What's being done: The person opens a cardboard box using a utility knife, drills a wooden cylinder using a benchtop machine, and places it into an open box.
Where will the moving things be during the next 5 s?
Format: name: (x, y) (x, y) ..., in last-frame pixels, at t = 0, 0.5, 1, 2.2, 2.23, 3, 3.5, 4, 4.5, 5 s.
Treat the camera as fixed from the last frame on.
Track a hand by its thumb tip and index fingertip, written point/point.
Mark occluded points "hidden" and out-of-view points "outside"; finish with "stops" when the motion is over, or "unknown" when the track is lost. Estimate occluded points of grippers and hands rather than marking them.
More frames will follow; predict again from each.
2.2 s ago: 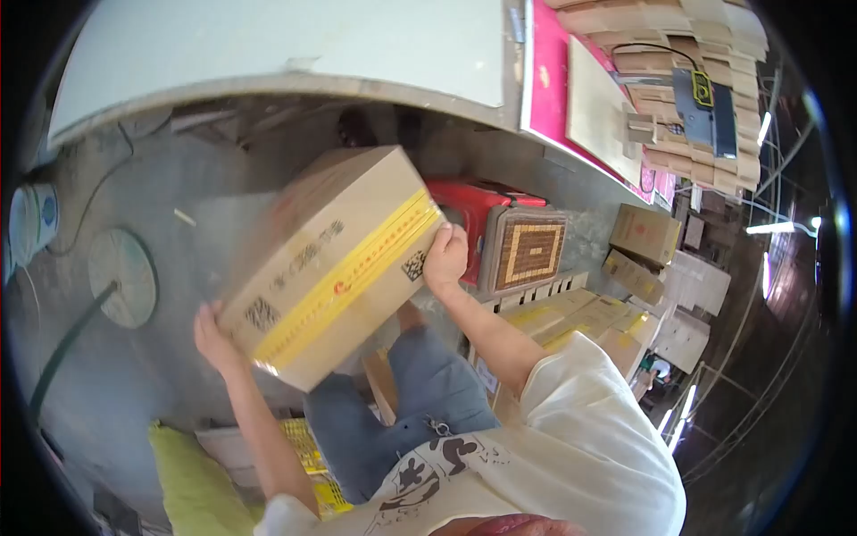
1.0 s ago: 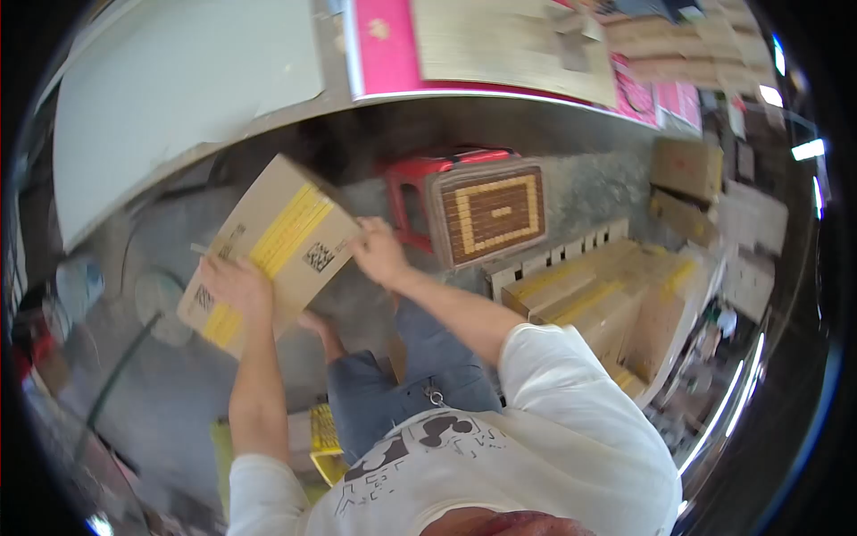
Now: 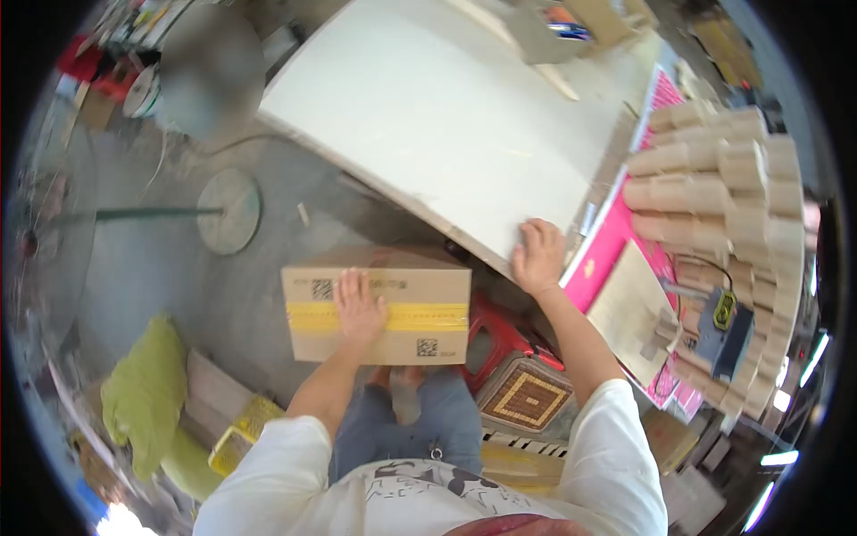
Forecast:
cardboard box with yellow tape: (378, 308) (379, 309) (373, 305) (378, 328) (381, 329) (395, 349) (388, 333) (379, 326) (402, 323) (406, 324)
left hand: (382, 298)/(362, 272) (382, 299)/(362, 273) (382, 302)/(363, 276) (375, 305)/(360, 287) (374, 307)/(359, 290) (472, 367)/(426, 368) (406, 356)/(377, 358) (382, 352)/(361, 353) (378, 351)/(357, 346) (411, 332)/(385, 329)
right hand: (521, 244)/(525, 222) (515, 245)/(518, 224) (515, 246)/(519, 222) (520, 256)/(518, 235) (520, 256)/(519, 235) (448, 308)/(448, 279) (444, 287)/(446, 267) (451, 288)/(452, 274) (477, 323)/(477, 305) (486, 335)/(476, 316)

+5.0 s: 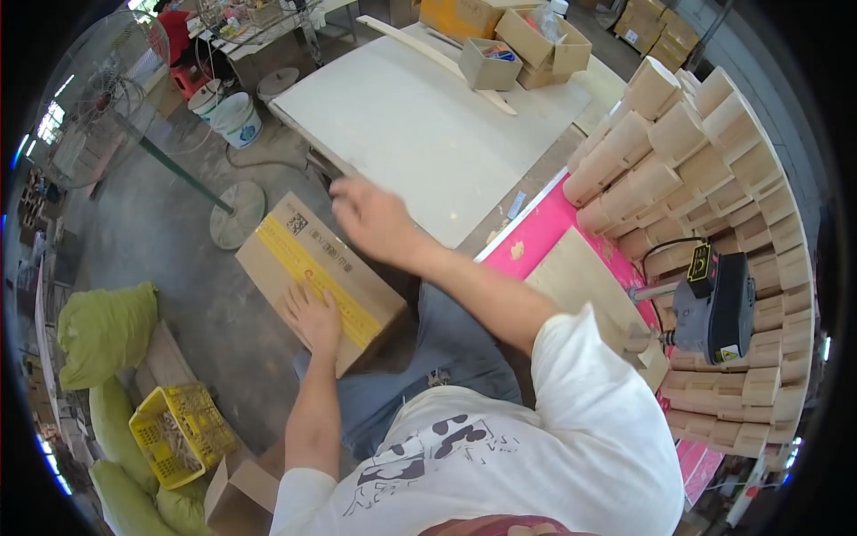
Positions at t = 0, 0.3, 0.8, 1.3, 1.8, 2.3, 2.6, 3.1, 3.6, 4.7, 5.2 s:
cardboard box with yellow tape: (323, 284) (318, 276) (305, 278) (305, 277) (306, 279) (316, 287) (315, 290) (313, 292) (307, 287) (299, 286) (299, 287)
blue utility knife: (499, 55) (499, 55) (498, 54) (498, 53) (462, 33) (309, 195) (314, 218) (342, 240) (322, 263) (274, 229) (270, 233)
left hand: (325, 294)/(302, 281) (331, 295)/(310, 278) (324, 292)/(300, 279) (324, 293)/(300, 280) (327, 294)/(301, 282) (326, 317)/(305, 300) (324, 319)/(304, 302) (325, 321)/(303, 306) (302, 305)/(281, 297) stops
right hand: (340, 207)/(338, 192) (449, 68)/(457, 61) (496, 55)/(505, 48) (492, 51)/(500, 54) (473, 37)/(458, 35) (336, 205)/(313, 191) (338, 223)/(321, 208) (352, 234)/(344, 245) (330, 262)/(326, 265) (274, 235)/(280, 230) (272, 241)/(281, 236)

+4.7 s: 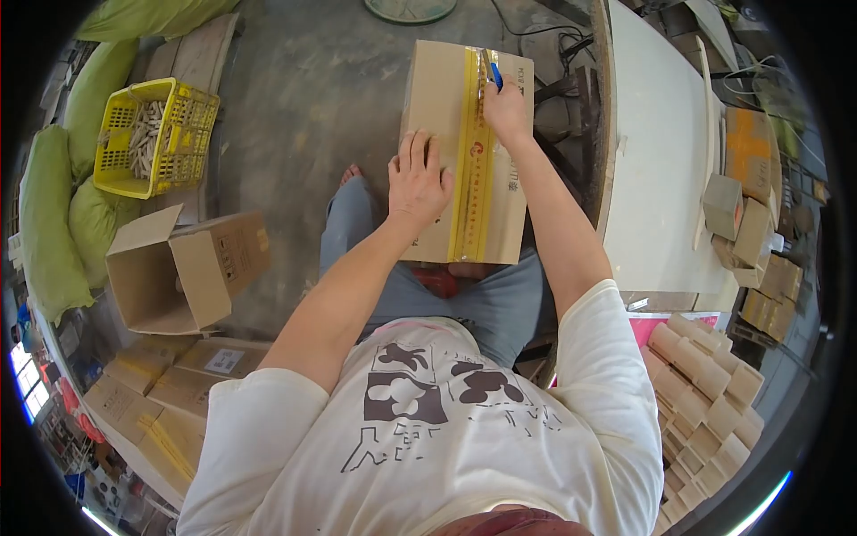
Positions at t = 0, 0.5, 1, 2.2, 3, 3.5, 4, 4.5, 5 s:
cardboard box with yellow tape: (466, 154) (465, 155) (463, 157) (465, 167) (465, 191) (468, 198) (466, 206) (473, 212) (473, 220)
blue utility knife: (497, 76) (492, 76) (487, 96) (481, 192) (471, 256) (467, 287) (468, 303) (485, 316) (481, 312)
left hand: (444, 171)/(434, 139) (446, 172)/(434, 139) (444, 172)/(433, 140) (438, 169)/(433, 141) (440, 169)/(435, 142) (459, 181)/(436, 140) (473, 194)/(444, 142) (466, 228)/(465, 190) (450, 237)/(456, 208)
right hand: (492, 82)/(496, 81) (488, 85)/(494, 89) (485, 109)/(491, 112) (475, 209)/(487, 200) (465, 274)/(477, 265) (460, 308)/(475, 293) (464, 322)/(476, 306) (491, 321)/(483, 316) (485, 316)/(478, 309)

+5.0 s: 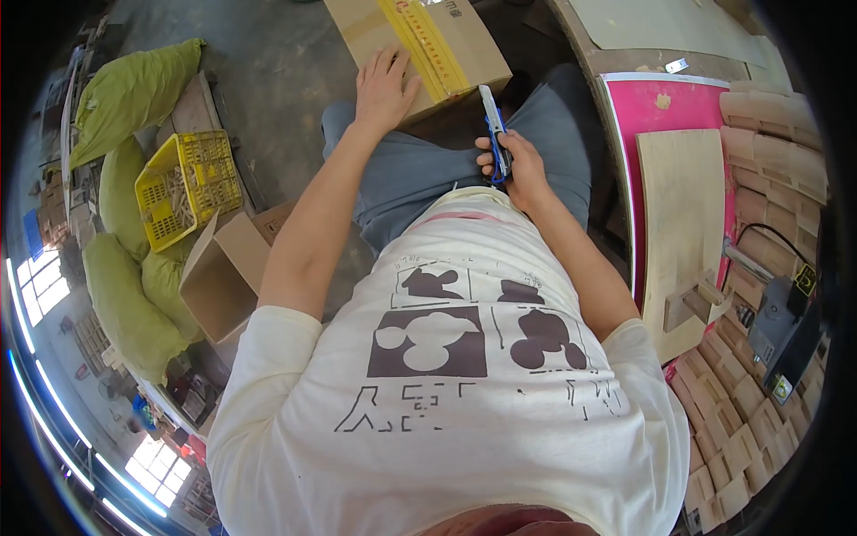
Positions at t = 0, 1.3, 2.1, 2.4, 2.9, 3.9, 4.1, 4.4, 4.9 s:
blue utility knife: (495, 134) (462, 139) (462, 138) (462, 139) (461, 140) (475, 138) (483, 134) (476, 139) (470, 126)
left hand: (418, 80)/(406, 53) (350, 122)/(340, 107) (401, 83)/(420, 66) (402, 81)/(429, 68) (406, 78)/(430, 68) (399, 87)/(428, 62) (436, 59)/(430, 44) (432, 55)/(434, 43) (405, 71)/(422, 45)
right hand: (502, 136)/(492, 134) (456, 139)/(454, 146) (455, 139)/(455, 147) (454, 139)/(455, 148) (457, 143)/(458, 153) (470, 142)/(470, 152) (478, 139)/(476, 147) (472, 145)/(471, 153) (465, 131)/(466, 140)

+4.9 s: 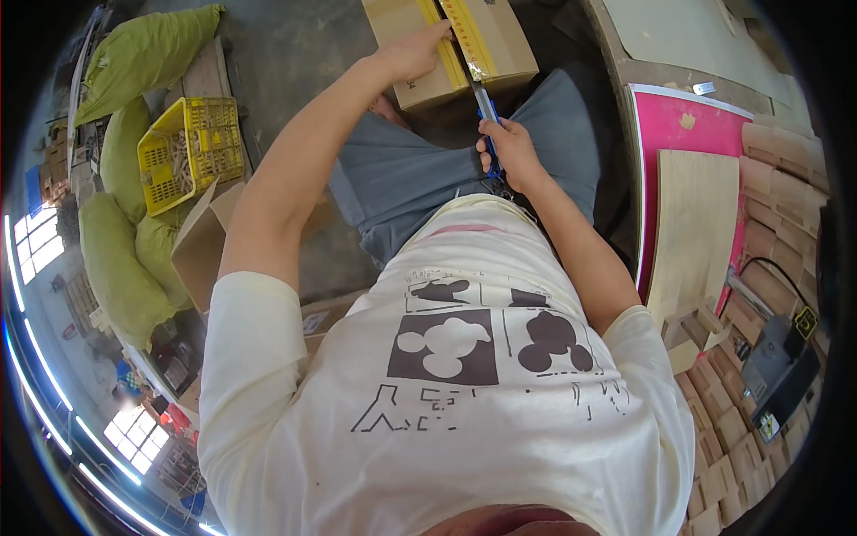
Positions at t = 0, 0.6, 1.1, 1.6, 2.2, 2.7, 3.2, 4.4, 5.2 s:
cardboard box with yellow tape: (450, 43) (448, 47) (446, 40) (434, 5) outside (417, 1) outside outside outside
blue utility knife: (487, 118) (483, 126) (457, 130) (510, 135) (539, 25) (521, 32) (527, 15) outside outside
left hand: (427, 53)/(448, 30) (446, 43)/(457, 34) (445, 48)/(447, 40) (464, 53)/(449, 46) (456, 95)/(398, 60) (437, 103)/(381, 58) outside outside outside
right hand: (482, 122)/(482, 132) (478, 131)/(478, 138) (452, 133)/(453, 141) (508, 135)/(505, 144) (534, 37)/(540, 42) (515, 42)/(522, 54) (520, 20)/(526, 25) outside outside

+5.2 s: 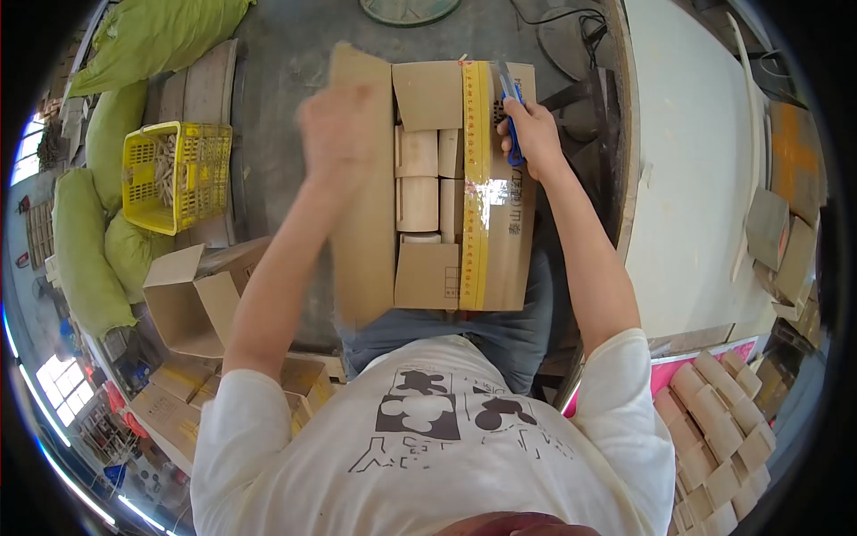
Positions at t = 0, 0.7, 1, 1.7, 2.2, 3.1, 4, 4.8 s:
cardboard box with yellow tape: (449, 188) (464, 188) (465, 185) (465, 173) (465, 172) (464, 214) (463, 205) (456, 188)
blue utility knife: (512, 110) (516, 47) (495, 46) (472, 48) (489, 37) (543, 137) (537, 176) (552, 176)
left hand: (359, 113)/(367, 92) (504, 131)/(469, 92) (526, 126)/(481, 105) (515, 128)/(480, 98) (514, 121)/(493, 91) (420, 236)/(422, 199) (384, 237)/(384, 206) (399, 231)/(391, 199)
right hand: (510, 100)/(502, 114) (522, 56)/(521, 39) (502, 51)/(500, 40) (481, 44)/(484, 42) (500, 30)/(502, 32) (559, 157)/(566, 148) (534, 190)/(547, 177) (542, 177)/(540, 169)

